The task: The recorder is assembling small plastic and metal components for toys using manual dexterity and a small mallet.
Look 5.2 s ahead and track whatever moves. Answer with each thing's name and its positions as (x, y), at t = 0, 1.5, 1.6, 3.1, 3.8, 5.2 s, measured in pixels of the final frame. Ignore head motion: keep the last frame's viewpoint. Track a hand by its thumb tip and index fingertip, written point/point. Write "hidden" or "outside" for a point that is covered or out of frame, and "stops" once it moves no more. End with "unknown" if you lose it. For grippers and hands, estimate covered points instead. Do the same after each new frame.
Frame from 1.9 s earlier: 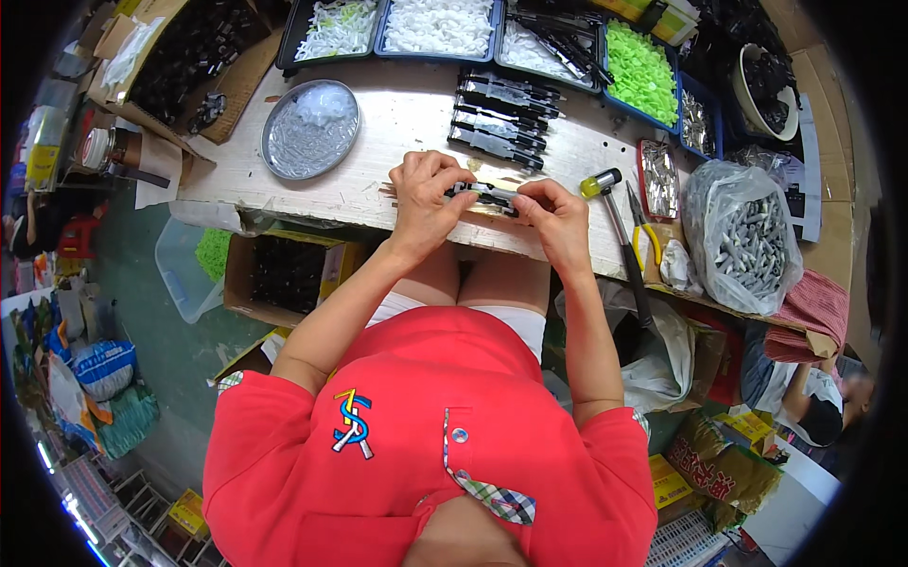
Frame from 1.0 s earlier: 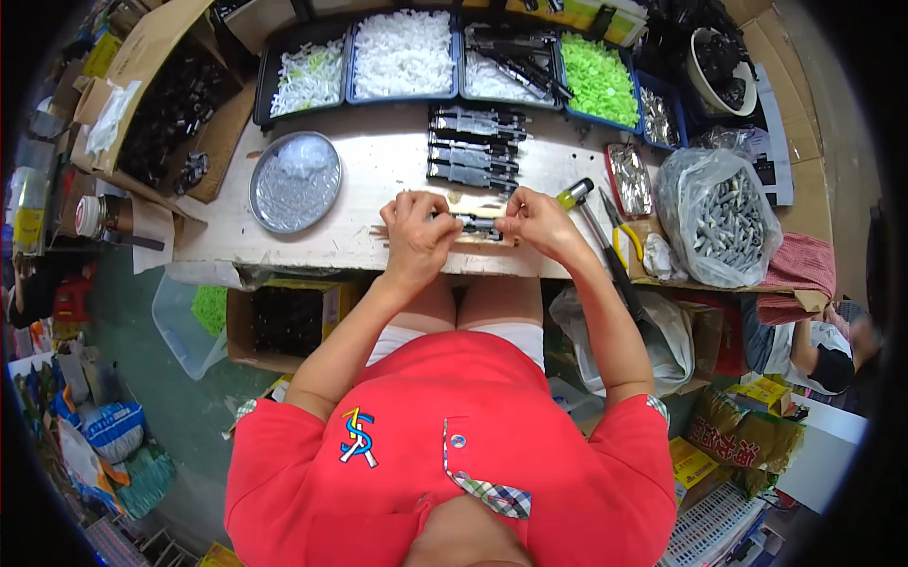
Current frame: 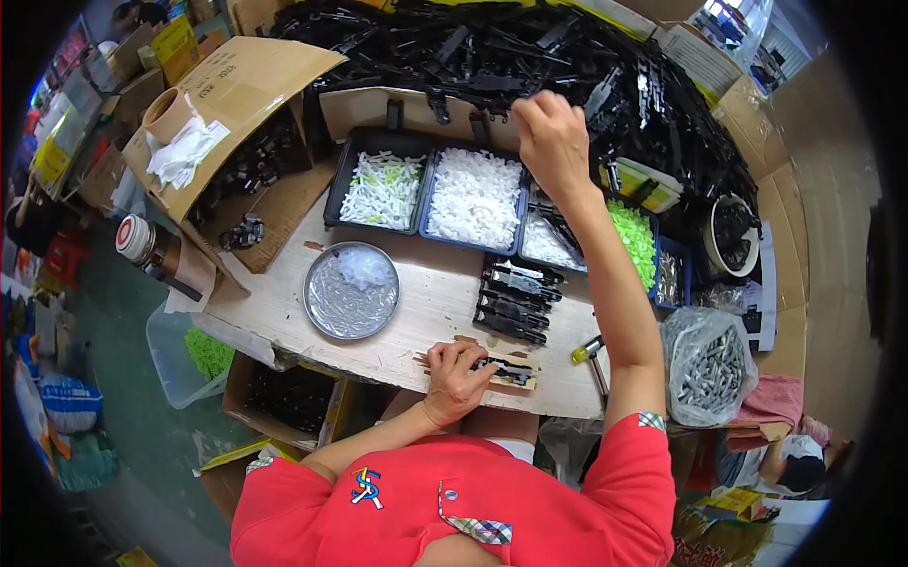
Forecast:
small yellow-faced mallet: (600, 383) (600, 383) (600, 383) (562, 381) (537, 380) (491, 351)
black plastic mechanism housing: (499, 370) (493, 363) (491, 364) (498, 363) (500, 360) (476, 354)
black plastic housing cover: hidden (500, 359) (497, 360) (498, 359) (501, 356) (476, 352)
left hand: (486, 376)/(493, 368) (465, 371)/(459, 335) (464, 370)/(458, 335) (453, 361)/(489, 360) (465, 358)/(496, 359) (482, 394)/(499, 377)
right hand: (517, 118)/(516, 116) (522, 375)/(527, 355) (518, 374)/(523, 354) (564, 386)/(564, 371) (540, 387)/(545, 378) (496, 353)/(494, 341)

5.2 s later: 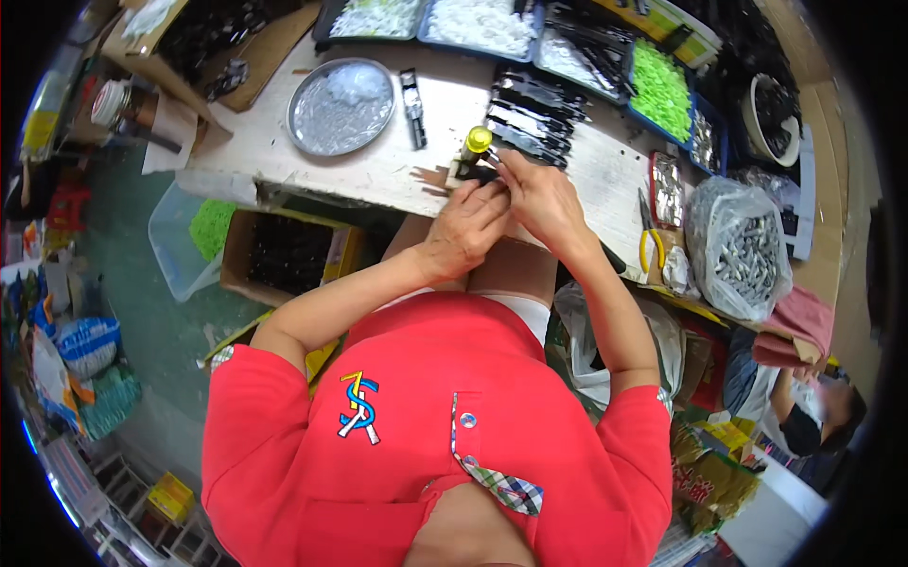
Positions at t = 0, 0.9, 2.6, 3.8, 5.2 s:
small yellow-faced mallet: (499, 163) (626, 247) stops
black plastic mechanism housing: (482, 176) (528, 98) hidden hidden hidden
black plastic housing cover: (482, 173) (528, 95) hidden hidden hidden
black plastic mechanism housing: hidden (593, 60) (501, 187) (497, 180) (509, 188)
small white plastic piece: hidden hidden (435, 141) (466, 172) (463, 173)
left hand: (490, 226)/(510, 204) (510, 117)/(515, 113) (425, 135)/(426, 122) (464, 167)/(459, 163) (455, 20)/(460, 9)
right hand: (506, 175)/(505, 163) (618, 85)/(611, 66) (462, 208)/(465, 168) (496, 175)/(494, 169) (666, 173)/(664, 168)

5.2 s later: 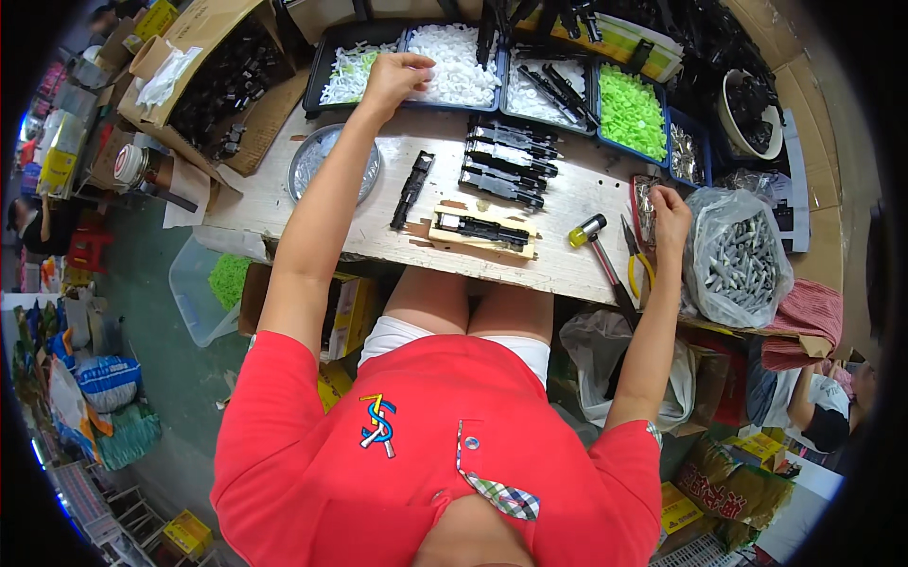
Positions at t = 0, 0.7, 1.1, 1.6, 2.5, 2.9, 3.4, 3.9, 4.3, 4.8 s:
small white plastic part: (428, 71) (445, 161) (475, 213) (482, 237) (465, 224) (467, 221) (462, 220) (464, 221) hidden hidden
left hand: (430, 76)/(434, 64) (440, 156)/(446, 147) (470, 217)/(477, 206) (481, 244)/(489, 220) (464, 230)/(472, 216) (451, 221)/(454, 202) (451, 226)/(455, 209) (452, 228)/(452, 213) (455, 220)/(454, 206) (461, 223)/(456, 208)
right hand: (653, 194)/(652, 189) (653, 201)/(649, 196) (641, 192)/(638, 188) (513, 239)/(503, 234) (474, 228)/(477, 222) (480, 222)/(480, 220) (483, 225)/(478, 220) (484, 226)/(480, 219) (477, 221)/(478, 217) (497, 204)/(497, 198)

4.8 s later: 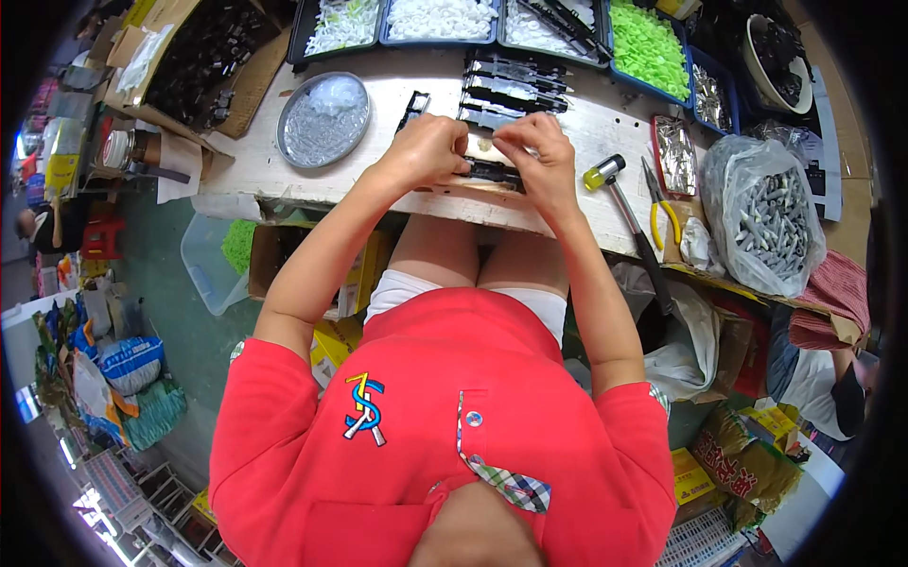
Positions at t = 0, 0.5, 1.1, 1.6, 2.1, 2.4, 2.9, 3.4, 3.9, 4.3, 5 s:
small white plastic gear: hidden hidden hidden (500, 156) (478, 163) (472, 165) hidden hidden hidden hidden hidden
left hand: (462, 167)/(456, 152) (501, 32)/(506, 30) (505, 42)/(505, 37) (481, 163)/(487, 155) (468, 181)/(471, 170) (462, 175)/(468, 170) (468, 167)/(473, 149) (472, 178)/(474, 162) (574, 77)/(569, 70) (615, 54)/(617, 54) (553, 109)/(564, 95)
right hand: (499, 144)/(499, 137) (524, 163)/(521, 154) (532, 162)/(529, 154) (513, 148)/(508, 144) (490, 156)/(486, 155) (479, 163)/(477, 157) (497, 170)/(499, 166) (527, 159)/(526, 151) (572, 104)/(570, 95) (591, 136)/(590, 127) (603, 129)/(594, 127)

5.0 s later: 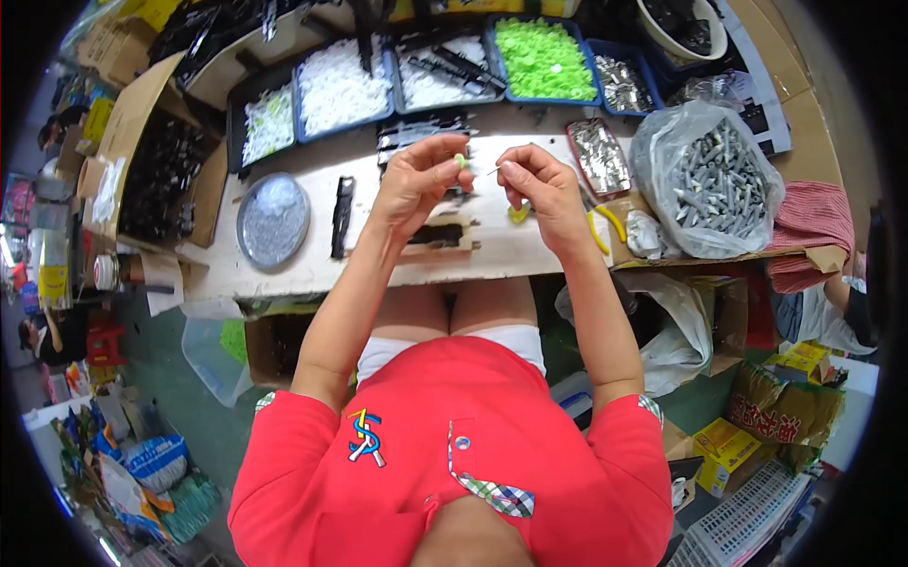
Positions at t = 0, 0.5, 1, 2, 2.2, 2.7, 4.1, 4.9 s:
black plastic mechanism housing: (428, 234) (428, 234) (428, 234) hidden hidden (425, 234) (400, 240) (400, 240)
small green plastic gear: (460, 162) (408, 222) (403, 226) hidden hidden hidden (407, 233) (407, 233)
thin metal pin: (491, 172) (418, 213) (406, 223) hidden hidden hidden hidden hidden
left hand: (454, 162)/(463, 144) (399, 231)/(400, 216) (395, 232)/(397, 219) (412, 241)/(410, 236) (414, 240)/(411, 234) (421, 236)/(420, 230) (291, 109)/(291, 99) (242, 192)/(245, 183)
right hand: (505, 165)/(497, 165) (428, 203)/(423, 205) (412, 219)/(410, 217) (429, 238)/(430, 231) (429, 237)/(431, 232) (658, 161)/(657, 151) (751, 174)/(754, 167) (716, 162)/(723, 147)

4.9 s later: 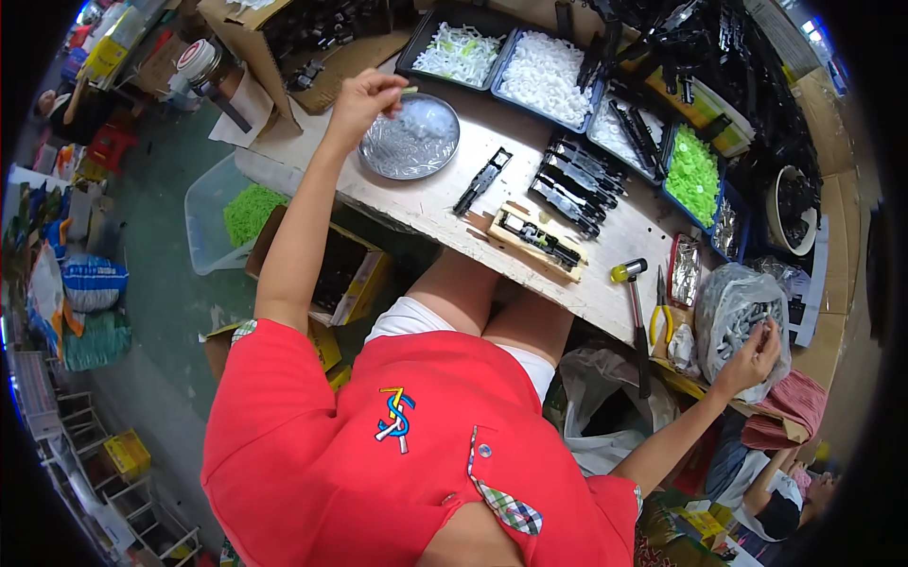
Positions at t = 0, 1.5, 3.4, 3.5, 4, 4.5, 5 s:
pale green plastic rod: (407, 91) (538, 208) (544, 240) (543, 240) (547, 242) (545, 239) hidden
gray metal spring: (766, 326) (561, 227) (559, 251) (559, 252) (559, 252) (560, 250) hidden
left hand: (399, 91)/(406, 86) (525, 205)/(530, 196) (531, 245)/(540, 229) (531, 245)/(539, 229) (532, 246)/(533, 243) (533, 244)/(532, 242) (509, 254)/(523, 243)
right hand: (762, 326)/(771, 319) (562, 241)/(571, 229) (572, 256)/(570, 256) (572, 257)/(570, 256) (570, 256)/(573, 259) (574, 256)/(582, 262) (465, 168)/(483, 152)

